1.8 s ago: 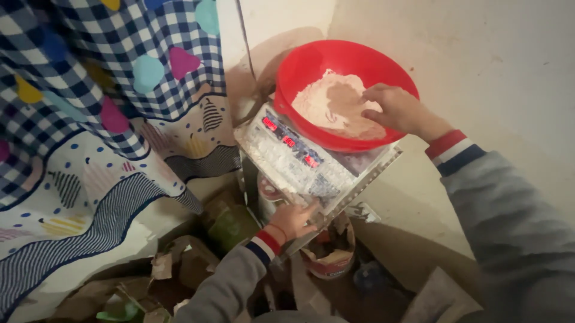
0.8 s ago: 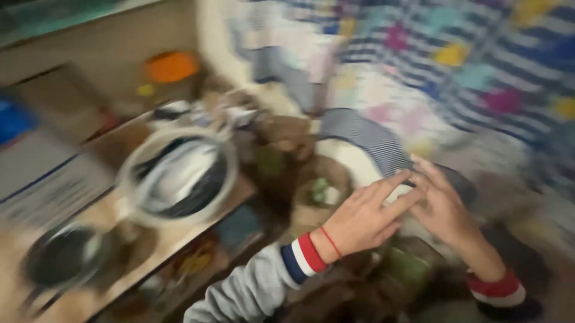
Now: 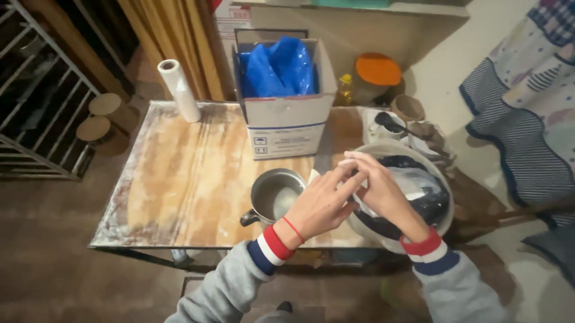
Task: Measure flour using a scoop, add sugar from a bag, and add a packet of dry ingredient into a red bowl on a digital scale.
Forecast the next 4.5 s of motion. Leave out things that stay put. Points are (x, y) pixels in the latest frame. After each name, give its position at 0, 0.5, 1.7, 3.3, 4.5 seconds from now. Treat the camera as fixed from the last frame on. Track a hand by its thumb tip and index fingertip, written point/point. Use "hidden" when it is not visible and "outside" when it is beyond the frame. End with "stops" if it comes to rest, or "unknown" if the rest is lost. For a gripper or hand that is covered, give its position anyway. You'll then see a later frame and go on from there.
left hand: (354, 209)/(366, 174) (329, 183)/(333, 143) (331, 174)/(331, 135) (333, 179)/(347, 156) (311, 223)/(321, 212)
right hand: (353, 184)/(345, 162) (356, 164)/(353, 147) (359, 158)/(353, 143) (349, 241)/(350, 237) (338, 247)/(338, 249)

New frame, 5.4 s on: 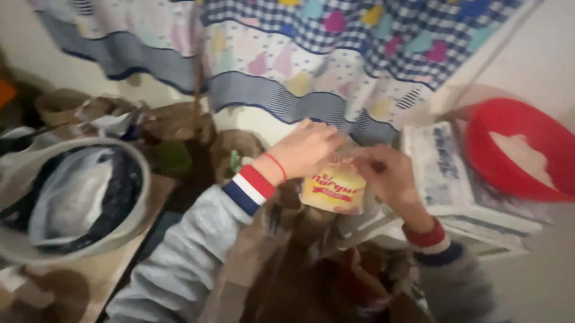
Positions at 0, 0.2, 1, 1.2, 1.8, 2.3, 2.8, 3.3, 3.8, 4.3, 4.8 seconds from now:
yellow sugar bag: (333, 184) (405, 185) outside outside outside outside outside outside outside outside outside
left hand: (327, 159)/(336, 148) (375, 147)/(383, 140) outside outside outside outside outside outside outside outside outside
right hand: (358, 164)/(359, 158) (433, 157)/(428, 147) outside outside outside outside outside outside outside outside outside

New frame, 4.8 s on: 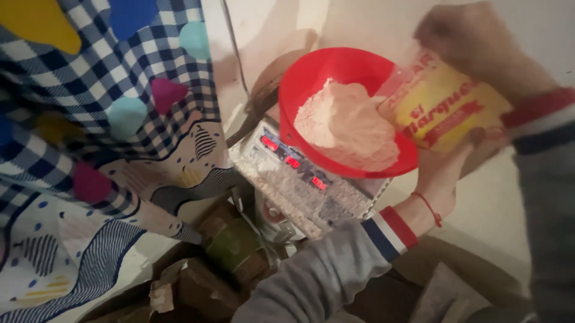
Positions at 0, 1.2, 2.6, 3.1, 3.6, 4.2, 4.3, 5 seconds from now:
yellow sugar bag: (440, 106) (422, 105) (483, 110) (435, 102) hidden hidden hidden hidden
left hand: (477, 134)/(467, 121) (458, 126)/(450, 118) (479, 146)/(467, 126) (398, 147)/(351, 74) (143, 322)/outside outside outside unknown
right hand: (423, 38)/(423, 36) (400, 38)/(400, 39) (519, 51)/(519, 47) unknown

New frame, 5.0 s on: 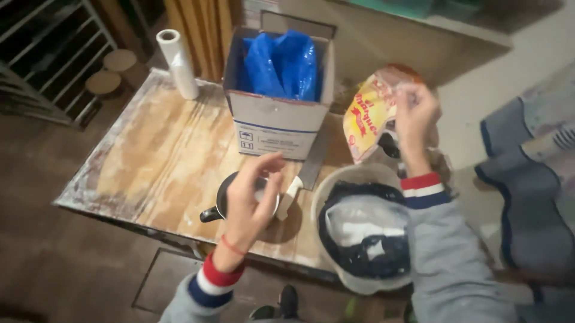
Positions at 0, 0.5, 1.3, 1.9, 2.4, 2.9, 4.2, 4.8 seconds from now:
yellow sugar bag: (373, 112) (355, 147) (453, 163) hidden hidden hidden hidden hidden
left hand: (279, 174)/(279, 155) (295, 174)/(297, 162) outside unknown
right hand: (401, 92)/(400, 91) (358, 149)/(361, 147) outside outside outside outside unknown

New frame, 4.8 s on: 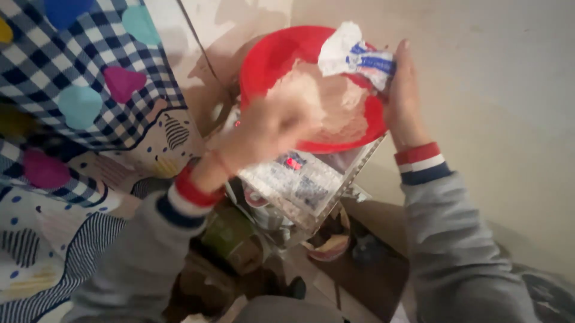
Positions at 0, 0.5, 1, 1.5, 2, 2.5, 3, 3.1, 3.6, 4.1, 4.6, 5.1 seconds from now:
small white and blue packet: (358, 59) (354, 54) (356, 54) (321, 83) (327, 74) (322, 78) (322, 85) (318, 83) (317, 83) (316, 91) (318, 93) (324, 88)
left hand: (312, 126)/(306, 131) (294, 232)/(300, 203) (297, 227)/(303, 203) (309, 171)/(316, 153) (334, 73)/(323, 58) (322, 69)/(318, 53) (321, 63)/(317, 58) (318, 61)/(317, 56) (308, 58)/(317, 51) (306, 75)/(312, 72) (317, 72)/(318, 70) (314, 67)/(308, 52)
right hand: (410, 40)/(375, 51) (388, 58)/(371, 49) (390, 68)/(384, 54) (340, 65)/(350, 53) (321, 55)/(336, 46) (343, 66)/(334, 53) (340, 56)/(341, 51) (341, 57)/(342, 54) (340, 55)/(342, 50) (335, 66)/(339, 62) (334, 69)/(334, 59) (337, 67)/(335, 59)

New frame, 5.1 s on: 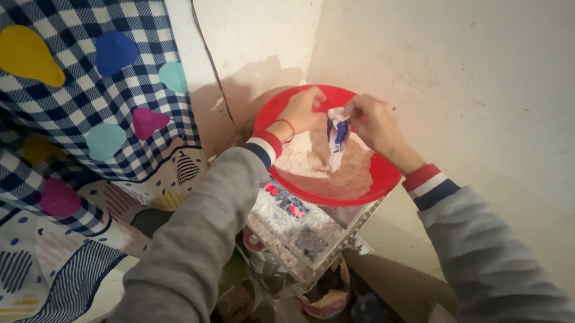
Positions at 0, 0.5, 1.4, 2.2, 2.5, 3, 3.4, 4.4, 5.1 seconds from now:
small white and blue packet: (337, 135) (327, 136) (328, 139) (332, 139) (328, 139) (332, 141) (331, 138) (399, 102) (320, 106)
left hand: (329, 115)/(324, 102) (328, 117)/(330, 114) (331, 121)/(331, 114) (335, 131)/(331, 123) (327, 131)/(323, 123) (320, 132)/(317, 126) (324, 129)/(321, 126) (400, 125)/(390, 75) (329, 125)/(324, 104)
right hand: (350, 117)/(349, 111) (345, 120)/(348, 114) (346, 122)/(346, 122) (357, 125)/(352, 124) (347, 125)/(347, 109) (355, 126)/(355, 127) (356, 122)/(352, 123) (385, 130)/(381, 126) (352, 119)/(351, 110)

